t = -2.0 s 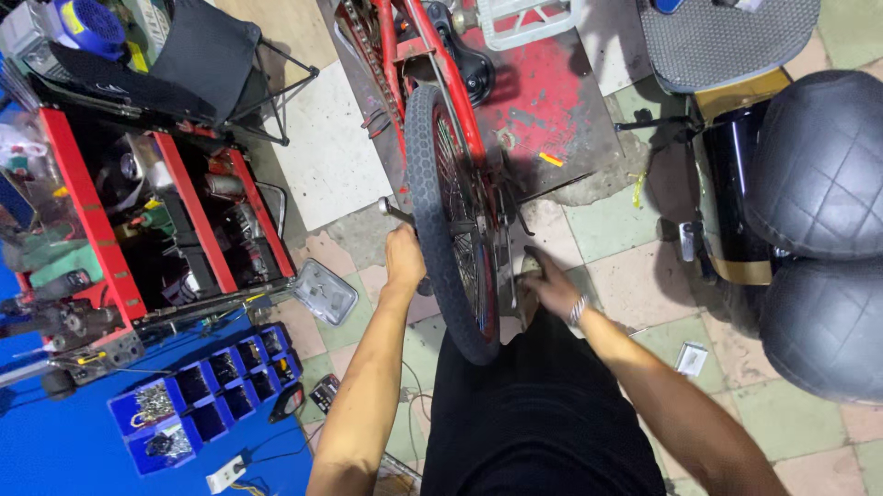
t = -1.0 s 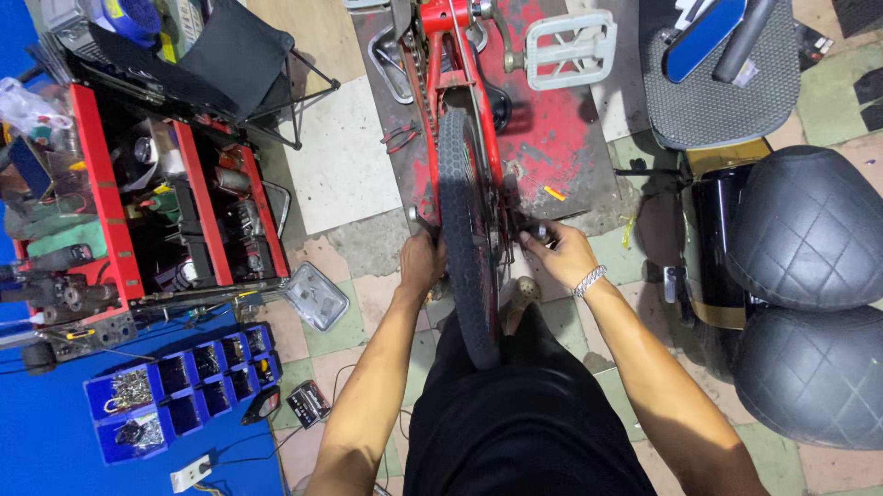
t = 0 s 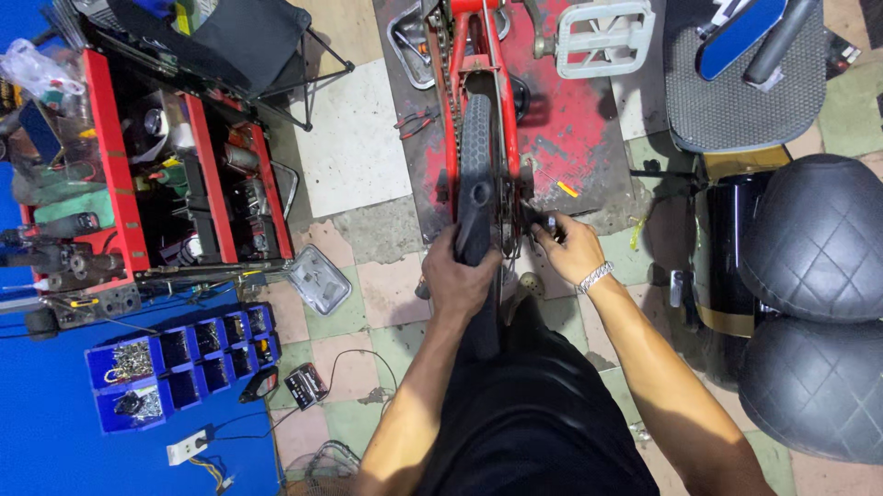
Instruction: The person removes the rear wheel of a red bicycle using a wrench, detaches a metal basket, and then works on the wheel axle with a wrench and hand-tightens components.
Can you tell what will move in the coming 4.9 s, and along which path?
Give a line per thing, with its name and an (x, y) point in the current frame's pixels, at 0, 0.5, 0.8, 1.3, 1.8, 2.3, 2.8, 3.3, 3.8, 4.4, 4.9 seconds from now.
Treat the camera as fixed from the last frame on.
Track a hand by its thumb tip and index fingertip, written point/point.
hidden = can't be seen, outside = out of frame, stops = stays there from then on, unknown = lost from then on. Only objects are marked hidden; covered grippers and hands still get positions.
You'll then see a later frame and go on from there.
large dark combination wrench: (465, 231) (422, 225) (424, 227) (406, 245) (443, 258) (454, 252) (455, 250) (458, 251) (456, 251) (454, 235) (451, 213)
slim silver wrench: (549, 223) (553, 222) (542, 213) (545, 212) (540, 275) (558, 199) (543, 276) (560, 197) (547, 270) (548, 255) (556, 240)
left hand: (494, 244)/(461, 220) (479, 239)/(462, 218) (484, 246)/(468, 230) (440, 239)/(441, 234) (457, 249)/(452, 247) (464, 252)/(462, 245) (464, 250)/(462, 245) (466, 252)/(462, 244) (464, 257)/(460, 243) (467, 260)/(467, 252) (487, 245)/(465, 227)
right hand: (534, 229)/(540, 219) (536, 228)/(539, 226) (532, 223)/(544, 221) (534, 207)/(548, 207) (548, 291)/(551, 282) (576, 227)/(583, 181) (561, 280)/(558, 275) (587, 199)/(587, 171) (555, 273)/(552, 267) (550, 264)/(544, 230) (550, 250)/(545, 224)

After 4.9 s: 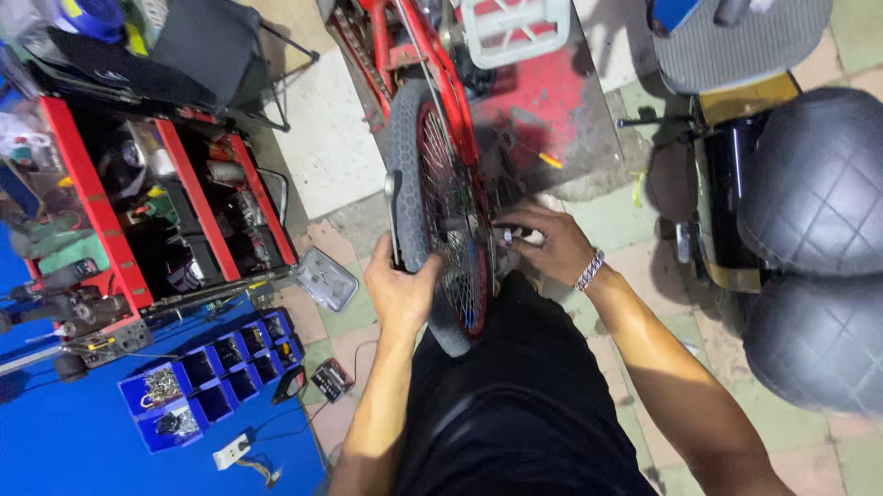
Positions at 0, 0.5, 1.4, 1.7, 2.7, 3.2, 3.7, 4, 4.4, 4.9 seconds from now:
large dark combination wrench: (395, 223) (403, 232) (402, 234) (401, 237) (514, 210) (404, 310) (440, 303) (455, 324) stops
slim silver wrench: (513, 236) (516, 183) (510, 270) (500, 271) (364, 259) (397, 221) (395, 213) (402, 214) (398, 212) (392, 207)
left hand: (435, 252)/(412, 236) (445, 263)/(424, 246) (445, 261)/(423, 240) (445, 265)/(423, 243) (369, 268)/(375, 265) (400, 228)/(406, 238) (405, 224)/(409, 236) (410, 223)/(413, 237) (406, 221)/(410, 232) (401, 216)/(409, 226)
right hand: (507, 247)/(498, 220) (516, 157)/(524, 148) (521, 334)/(518, 272) (506, 301)/(501, 271) (501, 186)/(510, 196) (376, 301)/(409, 279) (401, 294)/(419, 292) (419, 311)/(434, 313) (411, 305)/(429, 301) (416, 310)/(432, 303)

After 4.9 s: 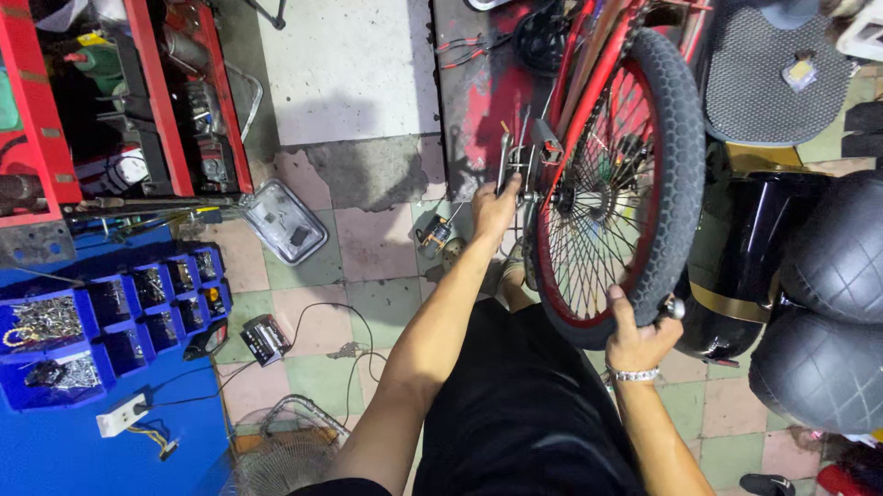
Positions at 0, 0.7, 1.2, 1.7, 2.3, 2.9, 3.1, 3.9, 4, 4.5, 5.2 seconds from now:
large dark combination wrench: (669, 311) (668, 318) (567, 385) (518, 306) (483, 289) (490, 361) (490, 416) outside outside outside outside
slim silver wrench: (502, 165) (506, 121) (471, 164) (486, 152) (502, 106) (479, 229) (490, 256) (584, 346) (583, 353) (569, 363) (563, 330)
left hand: (518, 177)/(516, 190) (525, 137)/(518, 137) (484, 175)/(481, 186) (510, 184)/(502, 179) (511, 131)/(508, 135) (500, 232)/(491, 236) (507, 262)/(497, 267) (584, 359)/(571, 358) (583, 364)/(571, 362) (573, 377)/(560, 376) (567, 343)/(557, 345)
right hand: (615, 292)/(630, 285) (615, 295)/(671, 285) (554, 358)/(553, 345) (505, 299)/(510, 288) (478, 280)/(477, 275) (493, 359)/(482, 356) (494, 416)/(480, 407) outside outside outside/(483, 488) outside/(508, 487)

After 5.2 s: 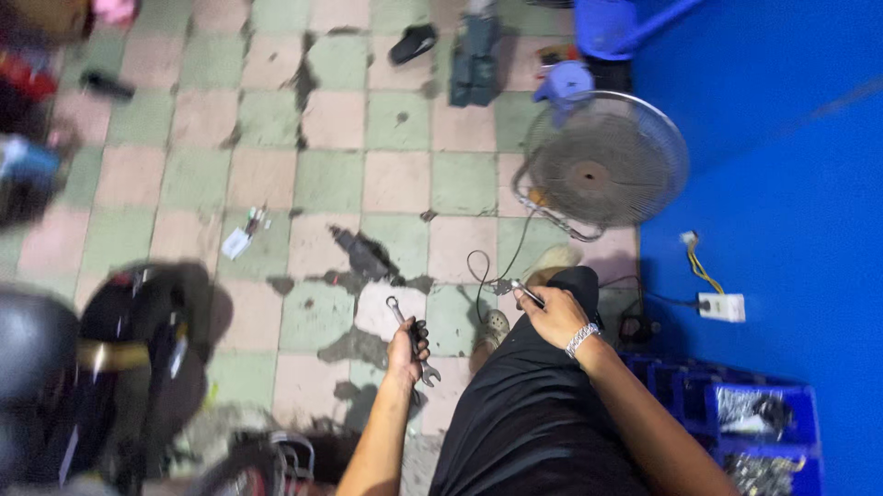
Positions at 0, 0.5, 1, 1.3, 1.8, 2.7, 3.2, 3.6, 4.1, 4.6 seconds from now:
large dark combination wrench: (530, 295) (459, 295) (377, 417) (364, 429) (327, 441) (325, 427) (328, 417) (318, 418) (315, 419) hidden
slim silver wrench: (411, 340) (406, 379) (398, 450) (363, 469) (343, 470) outside outside outside outside (324, 476)
left hand: (411, 322)/(421, 323) (414, 370)/(418, 373) (406, 439)/(410, 429) (362, 464)/(373, 459) (343, 463)/(355, 458) (320, 461)/(319, 468) (312, 468)/(315, 459) (313, 460)/(302, 466) (310, 461)/(302, 463) (324, 442)/(322, 438)
right hand: (519, 294)/(524, 296) (441, 307)/(455, 313) (383, 432)/(387, 415) (359, 454)/(379, 433) (325, 453)/(307, 442) (326, 440)/(330, 430) (326, 431)/(328, 417) (317, 433)/(331, 427) (314, 440)/(314, 427) (312, 437)/(317, 423)

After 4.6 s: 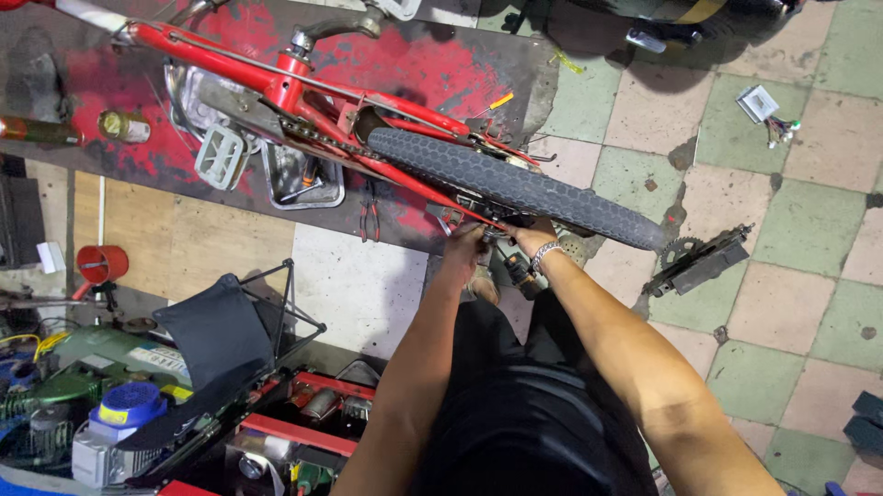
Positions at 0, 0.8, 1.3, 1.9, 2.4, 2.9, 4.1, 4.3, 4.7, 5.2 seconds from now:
large dark combination wrench: hidden hidden hidden (535, 234) (539, 229) (536, 232) (530, 247) (528, 246) (527, 250) (525, 254)
left hand: (483, 228)/(486, 225) (474, 231)/(475, 222) (478, 228)/(473, 220) (481, 226)/(482, 219) (483, 220)/(494, 222) (480, 219)/(488, 217) (498, 232)/(472, 219) (498, 230)/(485, 221) (501, 228)/(474, 211) (503, 232)/(486, 221)

